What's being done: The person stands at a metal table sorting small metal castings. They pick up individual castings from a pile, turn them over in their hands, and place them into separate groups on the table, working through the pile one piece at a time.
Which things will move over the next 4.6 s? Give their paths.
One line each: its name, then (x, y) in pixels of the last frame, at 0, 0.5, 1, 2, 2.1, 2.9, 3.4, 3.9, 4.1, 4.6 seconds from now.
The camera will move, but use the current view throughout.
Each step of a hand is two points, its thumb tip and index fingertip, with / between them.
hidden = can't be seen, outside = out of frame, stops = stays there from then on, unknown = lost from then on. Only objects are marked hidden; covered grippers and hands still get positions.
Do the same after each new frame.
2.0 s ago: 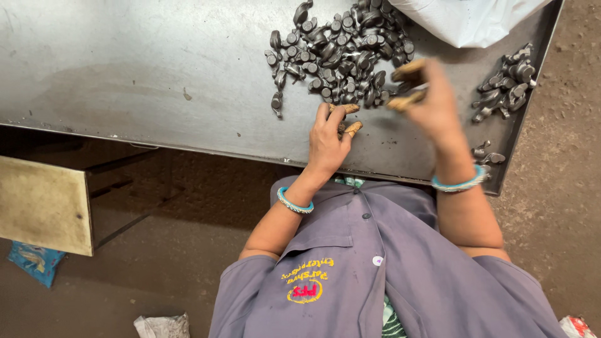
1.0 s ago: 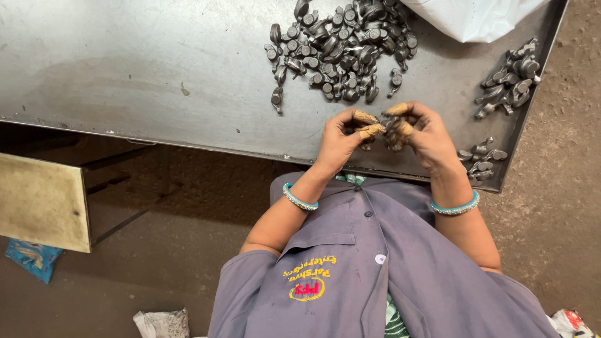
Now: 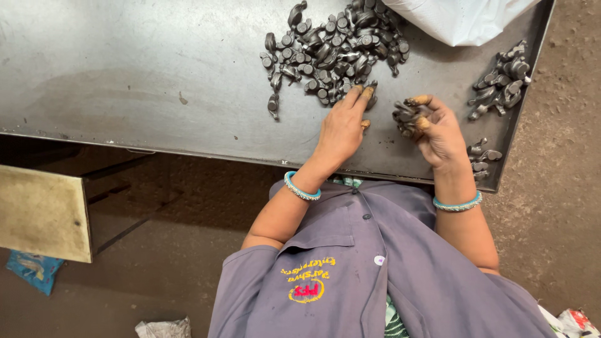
handful of metal castings: (406, 116) (394, 149) (368, 112) (413, 85) (424, 69) hidden hidden hidden hidden hidden
small dark metal casting: hidden hidden hidden (361, 111) (361, 111) (393, 121) (398, 70) hidden hidden hidden
small dark metal casting: hidden hidden hidden hidden hidden hidden hidden (357, 111) (383, 114) (410, 128)
left hand: (365, 123)/(369, 88) (360, 131)/(364, 103) (352, 134)/(350, 109) (334, 117)/(322, 78) (334, 117)/(323, 75) (334, 112)/(326, 74) (332, 110)/(327, 73) (337, 117)/(331, 83) (348, 128)/(347, 97) (362, 141)/(361, 112)
right hand: (417, 116)/(415, 103) (394, 147)/(388, 138) (367, 121)/(373, 101) (413, 103)/(422, 88) (419, 80)/(434, 61) (405, 117)/(398, 103) (392, 90)/(403, 57) (359, 115)/(371, 102) (376, 121)/(391, 112) (423, 124)/(408, 113)

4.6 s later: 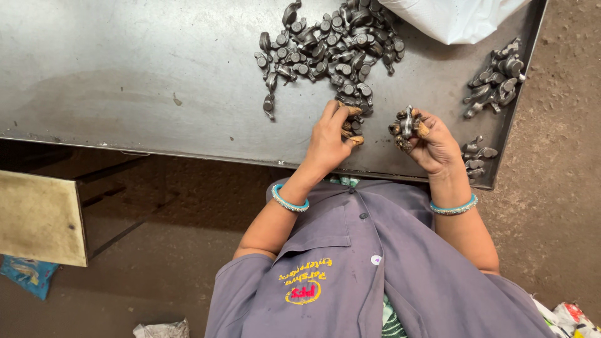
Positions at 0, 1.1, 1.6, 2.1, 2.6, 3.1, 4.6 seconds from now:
small dark metal casting: hidden (372, 119) (401, 117) hidden hidden hidden hidden
small dark metal casting: hidden hidden hidden hidden (381, 105) (383, 126) hidden
left hand: (359, 140)/(358, 111) (348, 139)/(338, 108) (353, 140)/(348, 111) (357, 144)/(352, 120) (366, 142)/(359, 112) (366, 134)/(364, 121) (365, 133)/(364, 125)
right hand: (419, 122)/(405, 111) (372, 130)/(378, 114) (413, 115)/(399, 109) (368, 93)/(379, 72) (387, 111)/(392, 88) (394, 125)/(387, 118) (390, 120)/(384, 117)

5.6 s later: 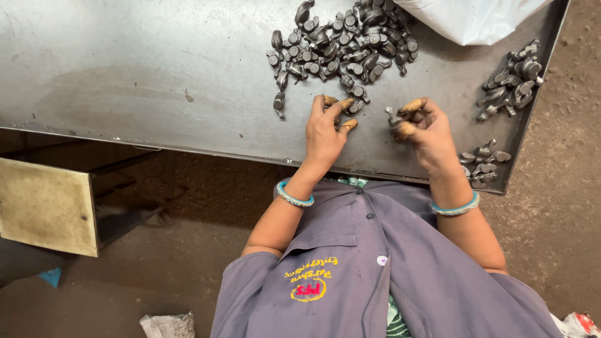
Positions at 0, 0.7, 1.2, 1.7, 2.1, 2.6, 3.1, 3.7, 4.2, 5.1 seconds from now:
heap of dark metal castings: (344, 45) (344, 45) (344, 45) (344, 45) (344, 45) (357, 45) (346, 70) (328, 71) stops
handful of metal castings: (395, 120) (392, 149) (375, 131) (395, 129) hidden hidden hidden hidden hidden hidden
small curved metal casting: hidden hidden hidden hidden hidden hidden hidden hidden (393, 106) (464, 136)
left hand: (349, 124)/(348, 101) (366, 130)/(365, 113) (349, 121)/(355, 104) (369, 120)/(376, 108) (381, 63)/(360, 17) (389, 33)/outside (417, 21)/(408, 36) (348, 131)/(329, 95) (347, 129)/(332, 97) (327, 125)/(317, 94)
right hand: (398, 123)/(406, 109) (396, 140)/(394, 129) (380, 134)/(383, 118) (404, 122)/(394, 118) (435, 73)/(448, 51) (394, 63)/(415, 39) (390, 119)/(398, 98) (359, 78)/(368, 58) (396, 110)/(411, 96) (464, 142)/(482, 137)

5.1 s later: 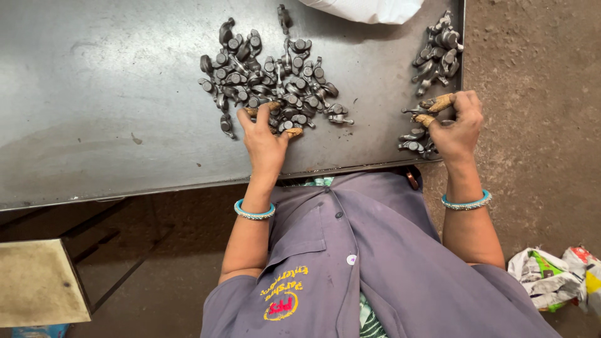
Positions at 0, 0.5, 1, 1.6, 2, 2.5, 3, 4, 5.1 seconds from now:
small dark metal casting: (336, 110) (336, 110) (336, 110) (336, 110) (336, 110) (357, 109) (354, 120) (352, 112) hidden
left hand: (288, 132)/(270, 105) (297, 129)/(279, 102) (302, 129)/(285, 101) (343, 131)/(342, 110) (330, 128)/(314, 112) (323, 129)/(314, 112) (324, 128)/(313, 111) (331, 123)/(325, 101) (298, 132)/(280, 109)
right hand: (420, 116)/(434, 108) (394, 122)/(401, 109) (361, 122)/(372, 114) (365, 119)/(367, 111) (359, 97)/(367, 77) (364, 112)/(368, 94) (363, 120)/(359, 103) (366, 109)/(360, 97) (338, 135)/(335, 122)

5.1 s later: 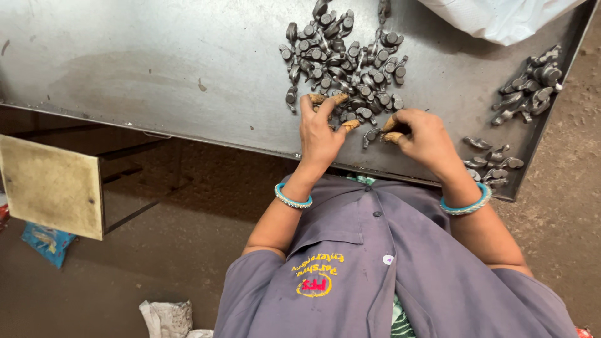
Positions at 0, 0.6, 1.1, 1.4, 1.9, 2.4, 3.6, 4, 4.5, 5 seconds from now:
small dark metal casting: (372, 136) (382, 146) hidden hidden hidden hidden hidden hidden hidden hidden
handful of metal castings: hidden hidden (401, 103) (399, 137) (400, 134) (401, 136) hidden hidden hidden hidden
handful of metal castings: hidden hidden hidden hidden hidden hidden (409, 111) (418, 116) (460, 50) hidden
left hand: (348, 125)/(338, 98) (349, 129)/(340, 98) (348, 121)/(340, 92) (347, 108)/(341, 80) (372, 121)/(378, 98) (388, 119)/(393, 106) (362, 116)/(358, 97) (360, 110)/(354, 91) (370, 99)/(361, 69) (363, 96)/(363, 84)
right hand: (386, 140)/(387, 127) (377, 149)/(382, 137) (397, 113)/(401, 89) (395, 145)/(406, 121) (407, 130)/(412, 118) (410, 126)/(403, 122) (414, 121)/(421, 103) (425, 117)/(429, 103) (449, 60)/(457, 55) (378, 41)/(372, 15)

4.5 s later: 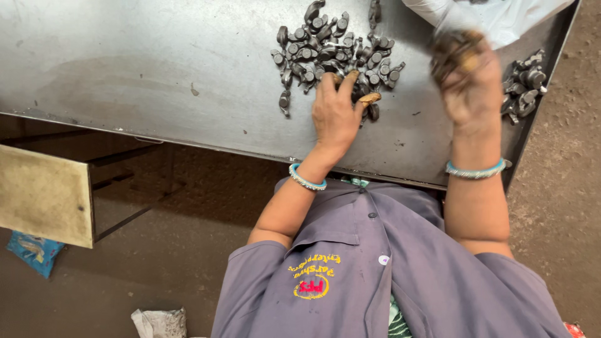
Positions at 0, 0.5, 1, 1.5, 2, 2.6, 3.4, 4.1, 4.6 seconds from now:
cluster of metal castings: hidden (370, 52) (383, 79) stops
small dark metal casting: hidden (348, 100) (368, 121) (380, 128) hidden hidden hidden hidden hidden
small dark metal casting: hidden hidden (402, 86) (402, 86) (402, 86) (402, 86) (403, 92) (409, 116) (408, 115)
left hand: (362, 102)/(353, 72) (355, 100)/(355, 88) (355, 112)/(361, 107) (370, 119)/(371, 125) (360, 135)/(351, 118) (364, 140)/(356, 117) (367, 139)/(358, 119) (367, 139)/(358, 120) (359, 138)/(355, 118)
right hand: (439, 64)/(446, 59) (369, 45)/(363, 20) (387, 132)/(380, 109) (388, 139)/(388, 122) (393, 115)/(399, 94) (413, 129)/(413, 115) (391, 104)/(406, 85) (418, 115)/(429, 99) (407, 120)/(420, 109)

